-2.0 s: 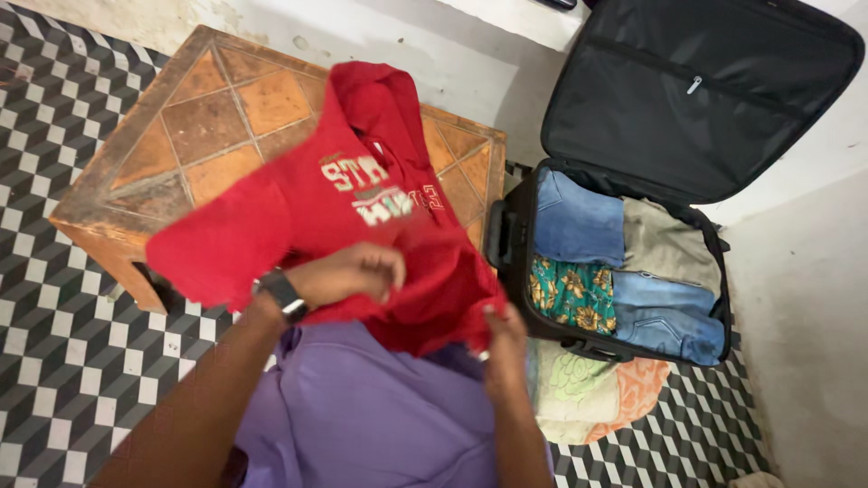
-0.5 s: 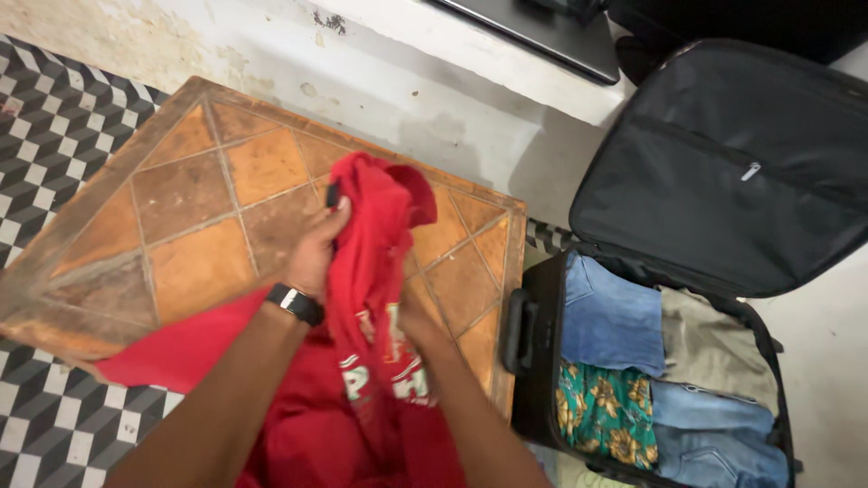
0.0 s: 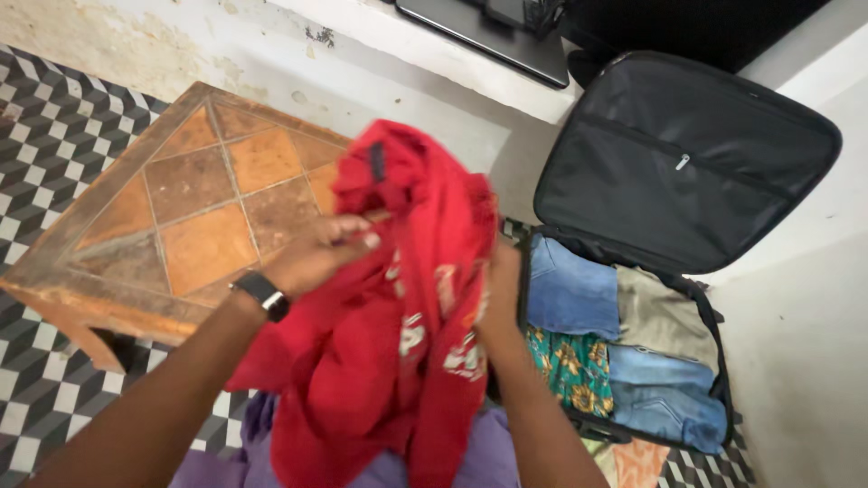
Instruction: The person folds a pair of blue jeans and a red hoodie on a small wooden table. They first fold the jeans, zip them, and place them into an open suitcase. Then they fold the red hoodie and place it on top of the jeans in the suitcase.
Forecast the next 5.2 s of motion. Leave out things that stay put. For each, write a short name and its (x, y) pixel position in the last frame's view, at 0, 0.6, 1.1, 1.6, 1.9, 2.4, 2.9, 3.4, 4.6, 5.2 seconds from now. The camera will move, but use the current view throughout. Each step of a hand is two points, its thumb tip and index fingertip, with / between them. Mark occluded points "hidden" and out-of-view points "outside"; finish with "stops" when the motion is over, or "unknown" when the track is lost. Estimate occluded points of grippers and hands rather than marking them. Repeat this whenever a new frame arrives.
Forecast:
red zip-up hoodie: (393, 298) (489, 294) (419, 351) (418, 355) (402, 380) (387, 376) (368, 380) (424, 342) (415, 270) (406, 274)
left hand: (362, 228)/(362, 243) (182, 109)/(198, 124) (370, 376)/(371, 312) (409, 382)/(426, 361) (259, 404)/(306, 389) (277, 374)/(301, 349) (259, 273)/(268, 271) (185, 223)/(189, 232) (371, 297)/(347, 267) (378, 371)/(363, 366)
right hand: (434, 274)/(449, 245) (648, 319)/(637, 298) (451, 435)/(449, 415) (475, 362)/(477, 345) outside (486, 479)/(490, 431) (517, 434)/(518, 404) (743, 382)/(725, 386) (484, 333)/(505, 309) (415, 387)/(431, 386)

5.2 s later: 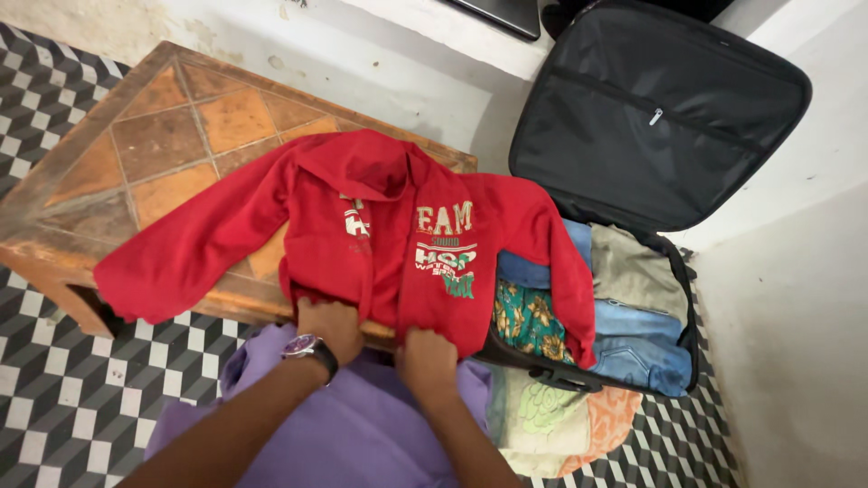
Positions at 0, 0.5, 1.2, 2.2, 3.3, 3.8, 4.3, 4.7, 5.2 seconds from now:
red zip-up hoodie: (387, 237) (387, 259) (395, 255) (395, 252) (394, 249) (391, 257) (390, 259) stops
left hand: (361, 331)/(346, 327) (363, 298)/(345, 277) (395, 377)/(398, 370) (400, 344)/(428, 349) (407, 336)/(408, 339) (393, 328)/(403, 344) (387, 343)/(388, 323) (407, 361)/(405, 359) (401, 350)/(397, 352)
right hand: (397, 346)/(413, 345) (486, 319)/(490, 322) (414, 389)/(410, 372) (450, 374)/(446, 391) (421, 362)/(427, 337) (430, 364)/(425, 354) (426, 369)/(433, 350) (424, 368)/(430, 348) (417, 368)/(423, 347)

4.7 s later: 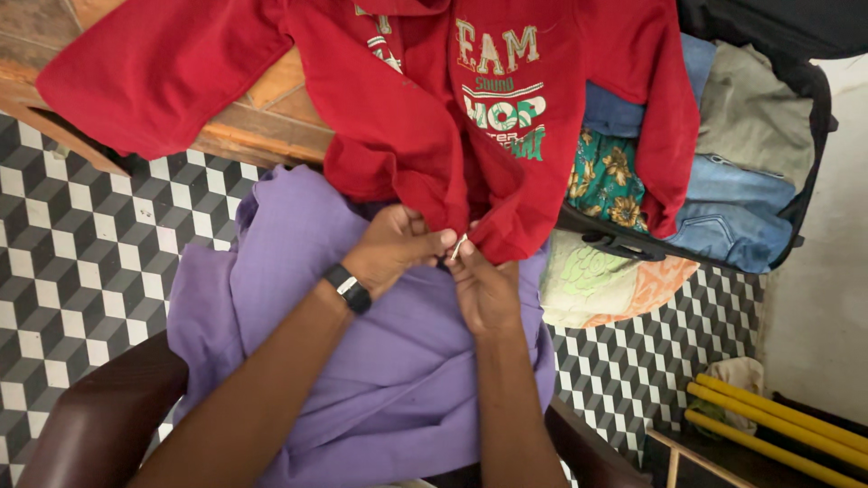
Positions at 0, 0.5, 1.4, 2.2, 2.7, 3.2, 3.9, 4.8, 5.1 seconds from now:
left hand: (449, 234)/(445, 229) (441, 219)/(435, 220) (444, 223)/(439, 218) (449, 237)/(442, 238) (441, 223)/(433, 224) (447, 224)/(432, 235) (444, 232)/(436, 238) (453, 241)/(441, 249) (449, 234)/(440, 246)
right hand: (468, 244)/(477, 218) (460, 244)/(468, 217) (454, 242)/(467, 223) (463, 241)/(476, 226) (471, 240)/(469, 235) (450, 268)/(470, 245) (455, 256)/(462, 251) (457, 248)/(463, 256) (458, 243)/(459, 255)

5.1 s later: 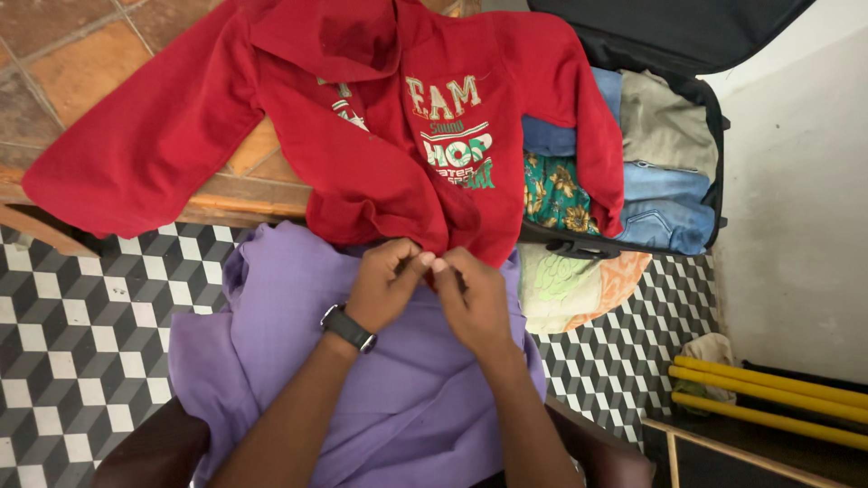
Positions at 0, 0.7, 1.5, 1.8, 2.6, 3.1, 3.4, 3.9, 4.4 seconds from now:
red zip-up hoodie: (396, 129) (397, 127) (394, 123) (400, 126) (410, 188) (384, 166) (387, 162) (380, 160) (381, 156)
left hand: (429, 255)/(423, 267) (419, 245)/(411, 265) (428, 256)/(433, 255) (432, 268)/(433, 268) (388, 378)/(387, 373) (416, 285)/(383, 266) (420, 262)/(399, 261) (415, 267)/(393, 281) (417, 274)/(394, 282)
right hand: (438, 260)/(441, 271) (449, 244)/(449, 252) (440, 249)/(440, 249) (450, 240)/(448, 245) (453, 222)/(451, 226) (432, 236)/(429, 238) (428, 236)/(429, 239) (419, 202)/(423, 205) (420, 151)/(425, 149)

